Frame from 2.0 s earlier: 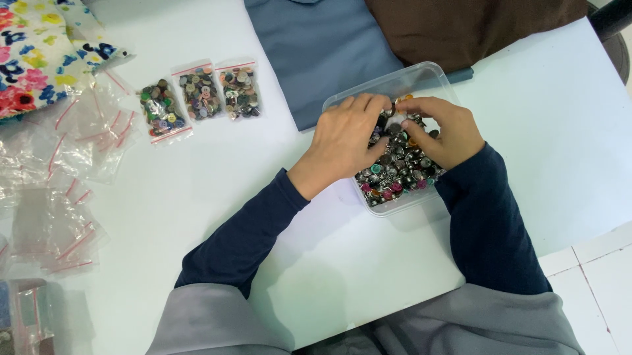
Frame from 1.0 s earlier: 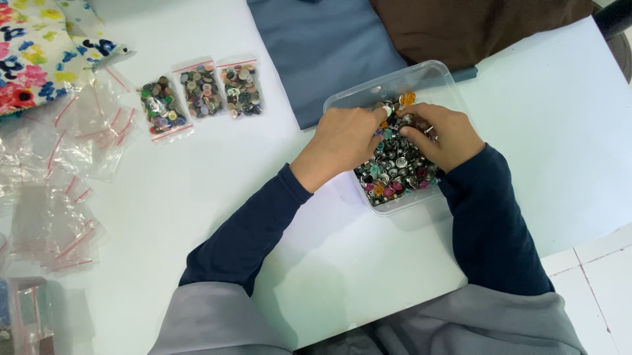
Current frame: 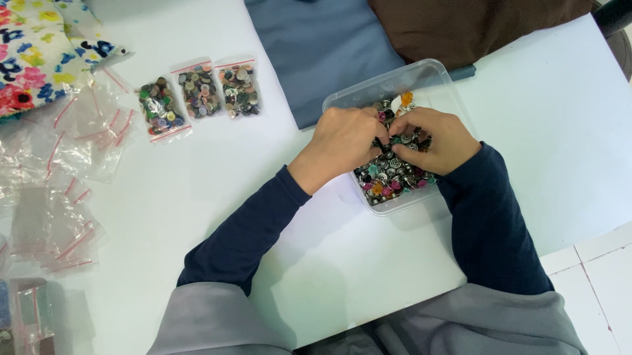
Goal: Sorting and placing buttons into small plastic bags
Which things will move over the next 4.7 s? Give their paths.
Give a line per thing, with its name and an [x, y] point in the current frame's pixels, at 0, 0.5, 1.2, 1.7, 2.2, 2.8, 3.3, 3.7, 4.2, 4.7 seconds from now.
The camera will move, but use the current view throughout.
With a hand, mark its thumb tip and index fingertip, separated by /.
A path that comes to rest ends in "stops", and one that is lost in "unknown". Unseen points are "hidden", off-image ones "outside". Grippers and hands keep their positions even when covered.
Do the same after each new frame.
round dark metal button: hidden hidden hidden hidden [277, 149] [265, 177] [263, 181] stops
round dark metal button: hidden hidden hidden [413, 113] [309, 234] [287, 174] stops
left hand: [376, 153]/[377, 147] [365, 135]/[368, 139] [370, 138]/[371, 134] [375, 120]/[380, 120] [280, 159]/[276, 149] [270, 182]/[263, 179] [267, 185]/[262, 183] [270, 188]/[262, 182] [329, 161]/[325, 147] [365, 135]/[368, 131]
right hand: [392, 148]/[395, 132] [392, 150]/[391, 144] [384, 153]/[387, 142] [420, 118]/[427, 118] [303, 239]/[297, 234] [288, 183]/[283, 176] [287, 180]/[284, 173] [285, 184]/[283, 174] [321, 230]/[321, 233] [381, 152]/[385, 133]

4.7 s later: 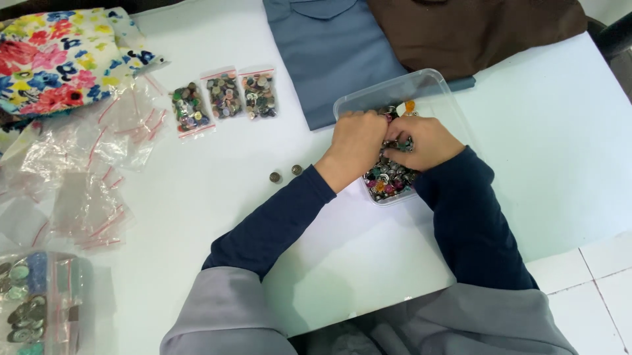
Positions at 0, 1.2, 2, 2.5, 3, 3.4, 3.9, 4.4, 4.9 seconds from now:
round dark metal button: hidden hidden [322, 117] [227, 187] stops
round dark metal button: hidden hidden [378, 116] [251, 198] [249, 188] [250, 184] stops
left hand: [371, 139]/[374, 135] [368, 139]/[371, 137] [327, 123]/[324, 113] [232, 192]/[225, 186] [236, 196]/[230, 191] [234, 195]/[230, 186] [235, 195]/[230, 183] [291, 151]/[288, 137] [359, 136]/[362, 141]
right hand: [385, 154]/[389, 136] [392, 125]/[384, 124] [379, 123]/[380, 116] [254, 201]/[254, 202] [248, 188]/[251, 188] [253, 186]/[251, 183] [254, 189]/[250, 182] [300, 201]/[297, 189] [386, 141]/[378, 132]

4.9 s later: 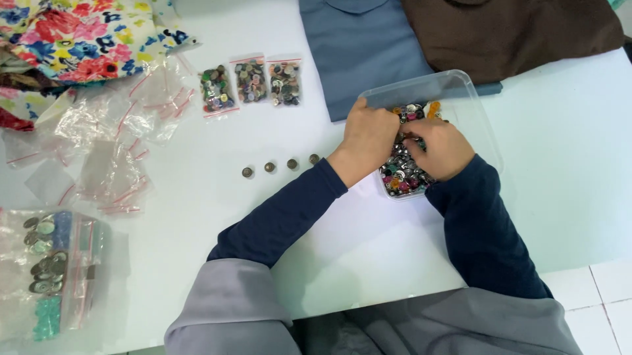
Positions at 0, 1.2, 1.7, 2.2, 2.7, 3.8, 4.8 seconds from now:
round dark metal button: hidden hidden hidden hidden [299, 188] [298, 178] [296, 175]
round dark metal button: hidden hidden hidden [433, 109] [318, 209] [317, 172] [316, 171]
left hand: [379, 133]/[382, 139] [381, 144]/[382, 142] [393, 139]/[399, 132] [375, 118]/[385, 107] [298, 192]/[301, 185] [297, 186]/[297, 179] [293, 187]/[294, 181]
right hand: [407, 140]/[400, 130] [400, 150]/[401, 142] [410, 134]/[413, 127] [433, 112]/[429, 98] [316, 213]/[313, 204] [319, 178]/[318, 174] [320, 179]/[317, 172]

